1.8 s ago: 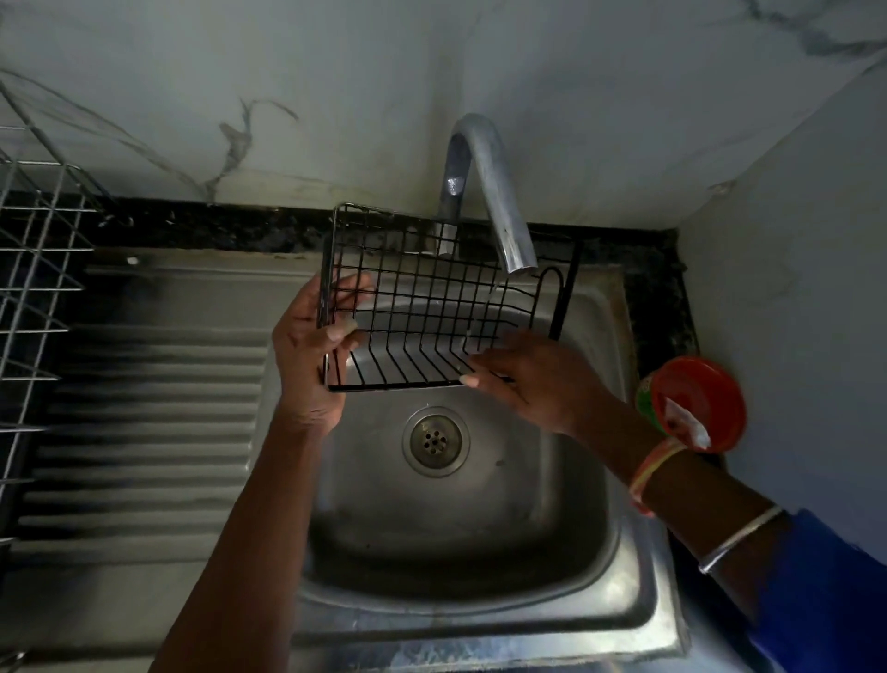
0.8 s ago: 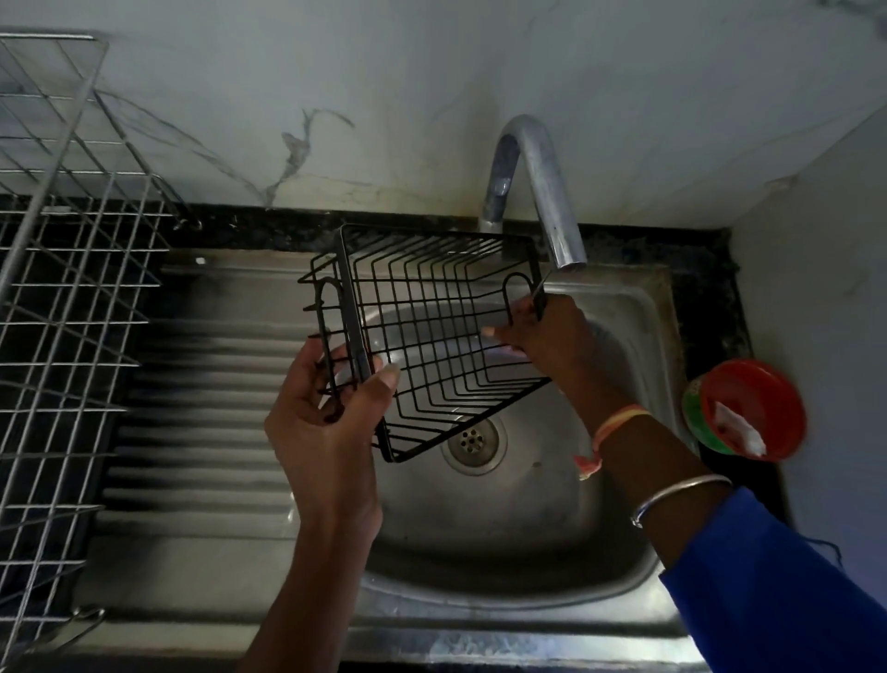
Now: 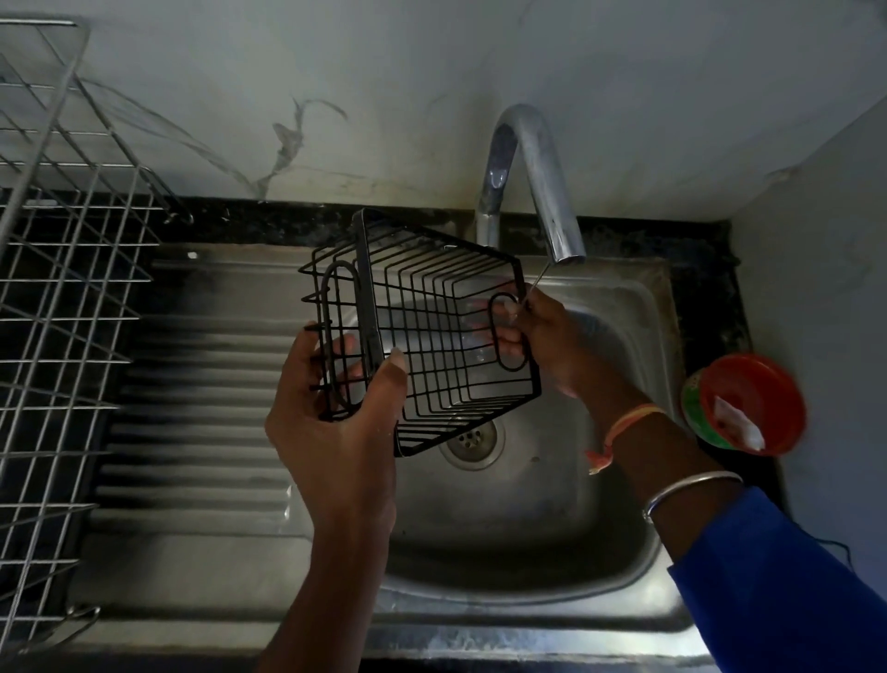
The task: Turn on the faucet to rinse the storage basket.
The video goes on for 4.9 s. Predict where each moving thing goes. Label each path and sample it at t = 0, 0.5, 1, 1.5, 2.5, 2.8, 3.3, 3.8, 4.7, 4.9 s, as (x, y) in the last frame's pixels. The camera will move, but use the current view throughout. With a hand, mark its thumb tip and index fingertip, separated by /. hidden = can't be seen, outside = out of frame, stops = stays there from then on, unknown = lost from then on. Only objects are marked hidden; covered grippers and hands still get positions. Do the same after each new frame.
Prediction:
black wire storage basket: (421, 333) (426, 341) (440, 351) (451, 346) (612, 340) (634, 361) (638, 377) (536, 361) (485, 410) (484, 405)
left hand: (388, 352)/(376, 349) (390, 360)/(376, 346) (409, 377)/(390, 357) (386, 373)/(373, 348) (496, 305)/(489, 310) (505, 310)/(506, 301) (515, 301)/(525, 315) (411, 337)/(424, 322) (417, 394)/(402, 386) (420, 395)/(393, 382)
right hand: (502, 314)/(490, 300) (511, 294)/(495, 313) (506, 296)/(513, 306) (519, 318)/(525, 300) (713, 309)/(733, 345) (739, 331)/(747, 370) (767, 340)/(751, 359) (637, 324)/(636, 354) (558, 398)/(554, 393) (556, 392)/(553, 383)

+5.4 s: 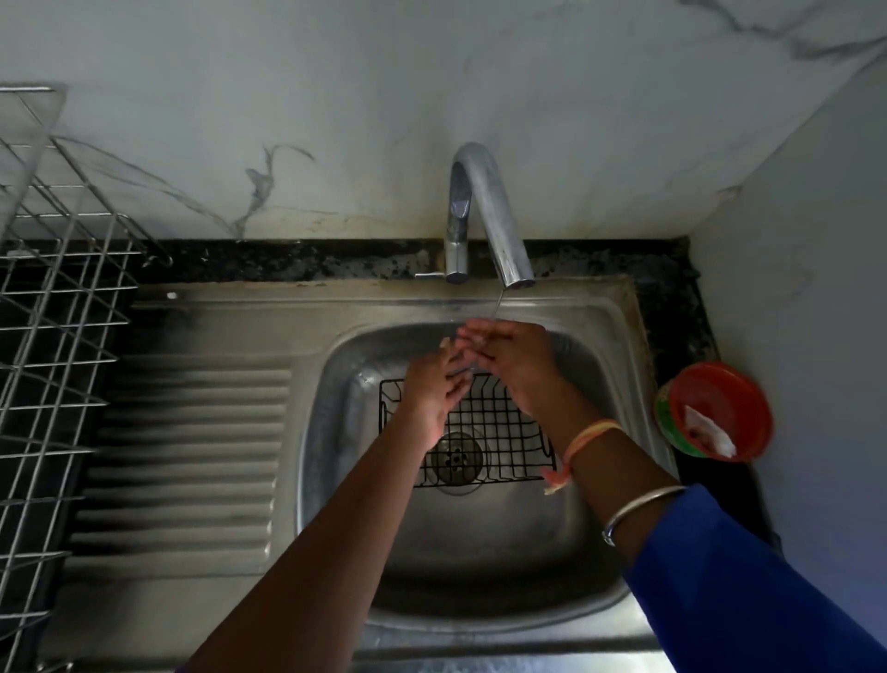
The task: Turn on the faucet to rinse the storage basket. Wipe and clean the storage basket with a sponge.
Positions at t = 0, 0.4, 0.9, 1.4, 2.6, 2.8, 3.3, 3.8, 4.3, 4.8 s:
small white sponge: (708, 432) (708, 432) (708, 432) (708, 432) (703, 427) (733, 406) (693, 408) (732, 404) (763, 403) (739, 418)
chrome faucet lever: (430, 275) (430, 275) (437, 273) (457, 267) stops
left hand: (452, 348)/(470, 349) (469, 329)/(493, 333) (436, 270)/(444, 262) (475, 388)/(496, 388) (679, 424)/(664, 404) (672, 426)/(655, 399) (622, 434)/(632, 434) (600, 434)/(594, 425) (565, 444)/(555, 438) (472, 457)/(455, 438)
right hand: (473, 343)/(466, 329) (491, 315)/(478, 322) (481, 316)/(473, 314) (495, 356)/(486, 367) (704, 425)/(714, 410) (758, 407)/(762, 393) (717, 416)/(714, 401) (760, 414)/(752, 395) (789, 408)/(769, 397) (736, 385)/(732, 388)

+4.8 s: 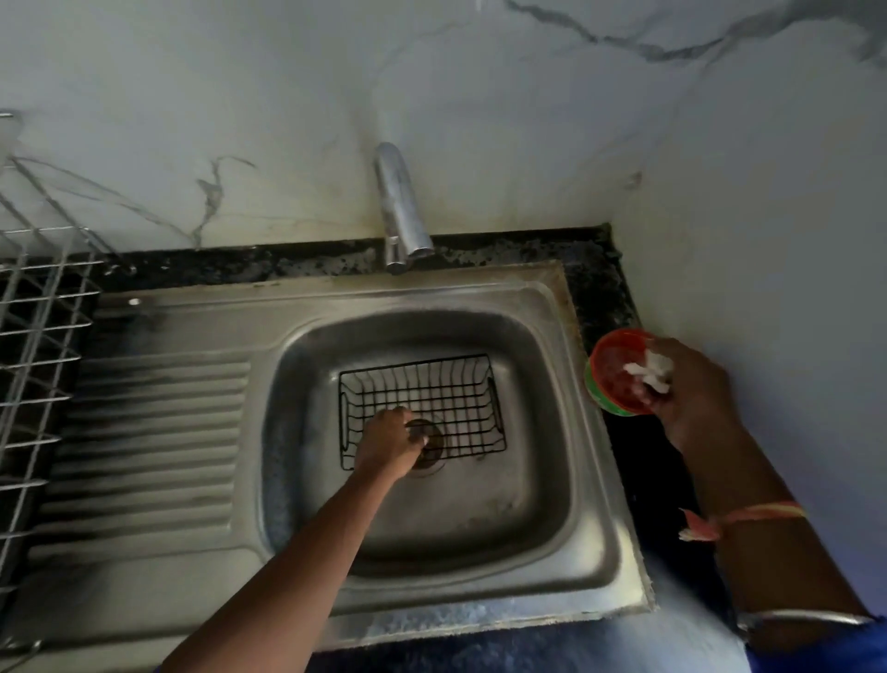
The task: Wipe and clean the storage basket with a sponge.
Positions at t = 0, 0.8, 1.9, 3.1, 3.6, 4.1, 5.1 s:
black wire storage basket: (421, 411) (419, 406) (396, 385) (398, 357) (409, 357) (402, 340) (420, 354)
small white sponge: (650, 370) (448, 421) (427, 442) (443, 416) (485, 403) (452, 416) (361, 451)
left hand: (427, 432)/(412, 418) (350, 420)/(364, 422) (348, 386)/(329, 404) (335, 362)/(313, 379) (350, 365)/(327, 377) (347, 355)/(322, 373) (375, 367)/(341, 379)
right hand: (642, 340)/(638, 342) (438, 424)/(443, 412) (436, 446)/(424, 432) (472, 420)/(458, 406) (507, 418)/(489, 403) (397, 458)/(375, 440) (391, 456)/(365, 444)

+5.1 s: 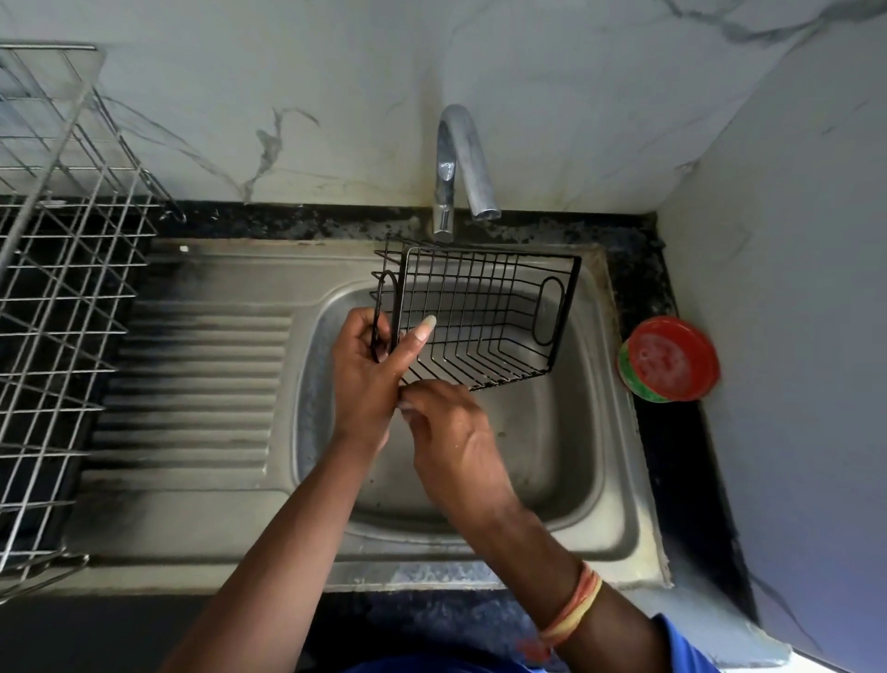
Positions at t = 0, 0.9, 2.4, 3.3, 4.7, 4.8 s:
black wire storage basket: (471, 316) (441, 318) (436, 329) (426, 327) (409, 319) (403, 319)
small white sponge: (405, 405) (505, 368) (535, 315) (514, 338) (516, 327) (521, 352)
left hand: (425, 326)/(388, 336) (390, 340)/(366, 339) (395, 352)/(368, 359) (390, 350)/(363, 357) (372, 350)/(343, 362) (365, 352)/(335, 364)
right hand: (431, 414)/(407, 401) (520, 370)/(507, 363) (536, 309)/(541, 298) (520, 343)/(519, 335) (510, 325)/(511, 319) (522, 337)/(520, 339)

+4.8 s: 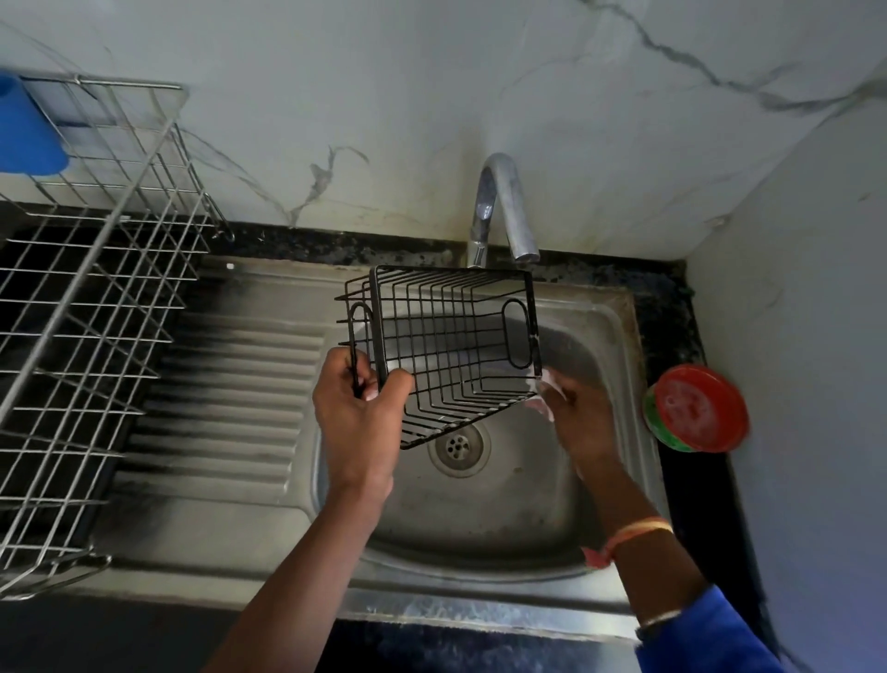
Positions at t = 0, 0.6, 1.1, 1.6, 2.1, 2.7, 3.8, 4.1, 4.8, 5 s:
black wire storage basket: (439, 351) (448, 377) (454, 403) (464, 407) (472, 397) (505, 387) (474, 410) (477, 400) (470, 397) (458, 397)
small white sponge: (546, 389) (546, 354) (558, 338) (561, 335) (474, 333) hidden (595, 377) (566, 338) (507, 338) (472, 357)
left hand: (401, 379)/(372, 389) (401, 407)/(373, 418) (395, 440)/(370, 431) (414, 451)/(390, 435) (429, 441)/(407, 430) (464, 416)/(432, 415) (427, 457)/(405, 440) (433, 456)/(415, 437) (473, 415)/(436, 417) (449, 376)/(457, 415)
right hand: (549, 374)/(546, 376) (544, 362)/(538, 352) (566, 338)/(547, 322) (577, 330)/(555, 336) (498, 329)/(475, 333) (455, 325)/(438, 332) (601, 326)/(584, 354) (571, 341)/(558, 335) (515, 344)/(497, 320) (485, 370)/(473, 351)

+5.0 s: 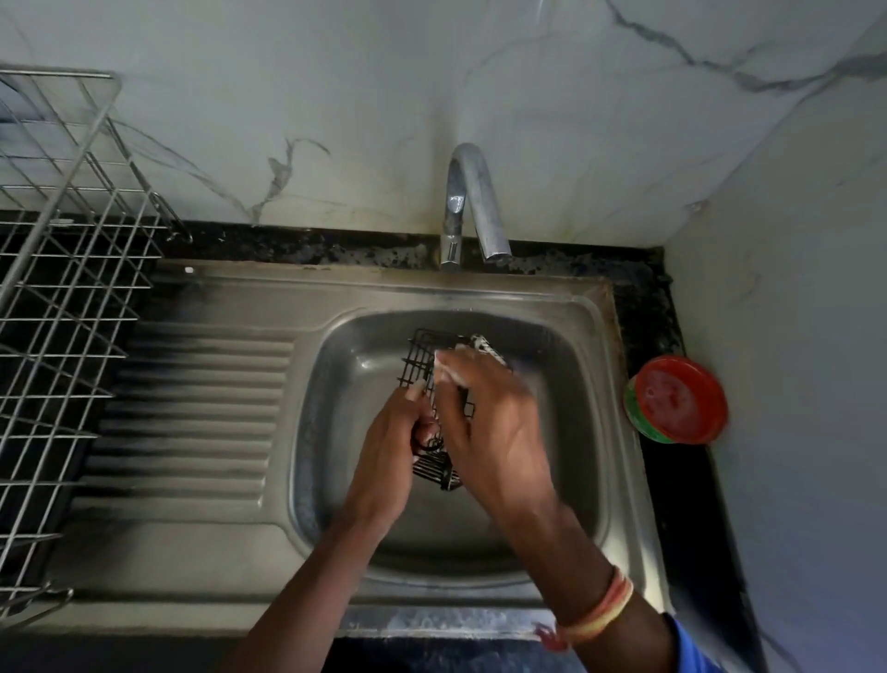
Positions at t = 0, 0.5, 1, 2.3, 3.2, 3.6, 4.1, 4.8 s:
black wire storage basket: (432, 407) (428, 391) (426, 382) (437, 379) (438, 365) (435, 386) (453, 399) (454, 391)
small white sponge: (445, 365) (455, 380) (453, 371) (447, 382) (439, 425) (461, 443) (464, 447) (480, 443)
left hand: (421, 386)/(433, 424) (416, 385)/(432, 410) (420, 371)/(438, 401) (412, 378)/(429, 405) (396, 354)/(406, 393) (392, 370)/(395, 410) (392, 376)/(380, 429) (384, 361)/(366, 426)
right hand: (458, 379)/(446, 359) (470, 395)/(461, 372) (465, 375)/(456, 353) (454, 357)/(437, 386) (451, 409)/(435, 422) (467, 440)/(458, 444) (478, 449)/(462, 444) (490, 447)/(482, 437)

